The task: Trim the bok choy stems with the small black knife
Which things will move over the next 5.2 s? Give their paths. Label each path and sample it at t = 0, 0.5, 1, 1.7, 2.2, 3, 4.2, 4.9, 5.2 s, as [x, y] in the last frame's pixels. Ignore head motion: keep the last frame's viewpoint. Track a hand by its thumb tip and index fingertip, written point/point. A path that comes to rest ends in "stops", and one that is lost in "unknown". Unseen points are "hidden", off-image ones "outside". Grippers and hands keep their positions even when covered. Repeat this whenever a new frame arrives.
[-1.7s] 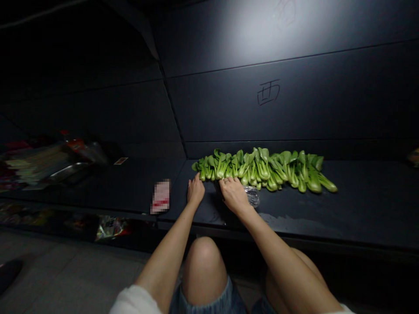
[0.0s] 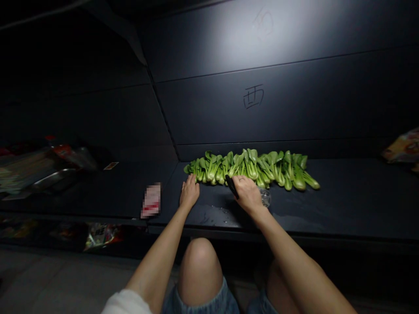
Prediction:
clear spray bottle with black nozzle: [249, 193] [258, 194] [267, 192] [272, 193] [275, 194] [290, 196] [319, 199] [315, 199] [299, 196]
left hand: [197, 184]/[197, 175] [198, 184]/[198, 175] [205, 181]/[207, 170] [231, 191]/[228, 174] [226, 188]/[228, 174] [225, 188]/[228, 174] [234, 184]/[236, 170] [232, 184]/[235, 170] [223, 184]/[226, 172]
right hand: [237, 189]/[234, 184] [244, 189]/[241, 183] [253, 186]/[251, 176] [258, 186]/[256, 178] [261, 188]/[258, 180] [274, 189]/[272, 181] [301, 178]/[302, 182] [297, 177]/[299, 183] [279, 177]/[281, 181]

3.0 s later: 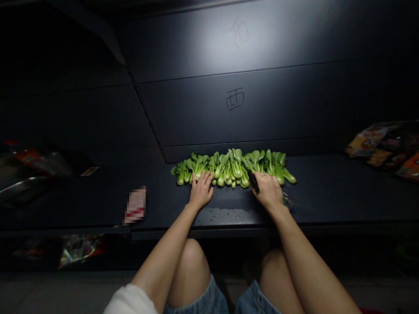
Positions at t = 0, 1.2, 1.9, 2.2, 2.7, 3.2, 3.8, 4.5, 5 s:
clear spray bottle with black nozzle: [270, 191] [294, 192] [290, 192] [277, 190] [254, 192] [245, 193] [235, 192] [223, 193] [216, 193]
left hand: [212, 188]/[214, 174] [219, 184]/[222, 170] [218, 184]/[220, 170] [210, 184]/[212, 172] unknown
right hand: [256, 186]/[254, 178] [279, 174]/[280, 178] [274, 173]/[277, 179] [259, 174]/[262, 178] [237, 180]/[237, 179] [229, 183]/[229, 181] [220, 187]/[220, 182] [208, 188]/[211, 185] [202, 189]/[205, 185]

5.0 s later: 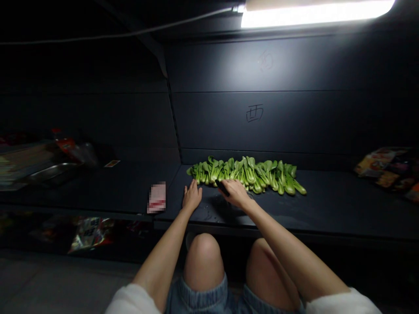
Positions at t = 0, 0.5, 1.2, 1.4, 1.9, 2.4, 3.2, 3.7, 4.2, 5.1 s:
clear spray bottle with black nozzle: [232, 194] [228, 193] [223, 193] [221, 193] [225, 193] [245, 192] [252, 193] [249, 193] [247, 194] [268, 195]
small bok choy: hidden hidden hidden hidden [214, 172] [213, 170] [206, 170] [203, 170] [203, 169] hidden
left hand: [199, 188]/[198, 179] [197, 189]/[196, 182] [196, 190]/[197, 182] [196, 190]/[197, 182] [197, 190]/[197, 181] [216, 180]/[211, 171] [204, 176]/[205, 171] [207, 179]/[206, 170] [211, 180]/[208, 169] [232, 180]/[232, 173]
right hand: [219, 189]/[222, 186] [214, 189]/[217, 187] [210, 190]/[213, 187] [208, 191]/[211, 189] [212, 188]/[215, 186] [233, 182]/[233, 182] [240, 182]/[240, 183] [236, 185]/[235, 182] [234, 188]/[235, 185] [254, 185]/[254, 184]

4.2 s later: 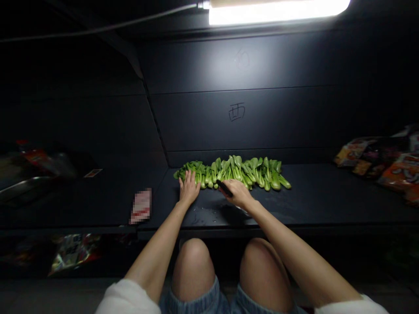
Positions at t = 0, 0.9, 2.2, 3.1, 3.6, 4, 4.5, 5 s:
clear spray bottle with black nozzle: [234, 194] [254, 194] [252, 194] [269, 193] [267, 193] [268, 195] [270, 196] [274, 195]
bok choy with broad pale leaves: [236, 167] [236, 167] [236, 167] [234, 168] [230, 168] [224, 167] stops
left hand: [199, 182]/[195, 172] [220, 181]/[219, 174] [215, 179]/[216, 173] [235, 179]/[238, 173] [229, 178]/[227, 173] [223, 178]/[222, 175] [231, 183]/[231, 174] [242, 188]/[242, 178]
right hand: [220, 189]/[222, 186] [240, 185]/[240, 183] [239, 187]/[238, 183] [254, 184]/[252, 179] [253, 185]/[252, 182] [252, 188]/[249, 182] [256, 192]/[253, 188] [260, 190]/[260, 187]

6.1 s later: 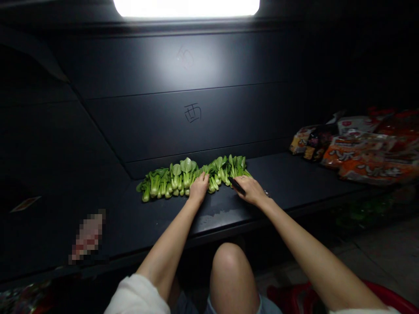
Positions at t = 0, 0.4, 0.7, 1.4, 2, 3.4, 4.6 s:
clear spray bottle with black nozzle: [247, 190] [248, 190] [250, 188] [250, 189] [250, 189] [252, 191] [229, 194]
leafy green bok choy: [206, 174] [208, 172] [212, 169] [211, 168] [213, 169] [210, 170] hidden
left hand: [206, 182]/[210, 175] [214, 180]/[213, 180] [223, 183]/[224, 173] [219, 177]/[218, 173] [223, 176]/[217, 172] [214, 178]/[214, 175] [184, 194]/[184, 184]
right hand: [235, 187]/[234, 183] [235, 186]/[233, 183] [237, 183]/[235, 180] [237, 184]/[235, 181] [236, 185]/[235, 182] [239, 186]/[238, 182] [215, 189]/[216, 185]

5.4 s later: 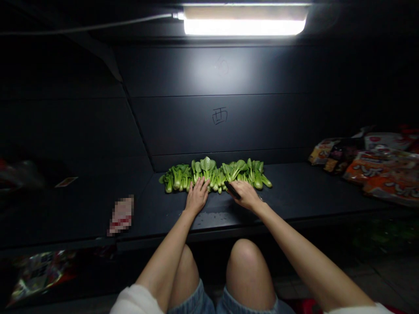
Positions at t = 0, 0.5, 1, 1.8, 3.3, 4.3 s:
clear spray bottle with black nozzle: [241, 194] [235, 196] [224, 197] [211, 199] [196, 200] [210, 198]
left hand: [207, 190]/[209, 180] [195, 188]/[195, 178] [186, 193]/[183, 181] [182, 195]/[181, 183] [170, 199]/[166, 185] [172, 198]/[171, 185]
right hand: [230, 191]/[230, 187] [223, 194]/[224, 190] [212, 195]/[214, 192] [200, 198]/[201, 195] [182, 200]/[184, 196] [200, 196]/[200, 193]

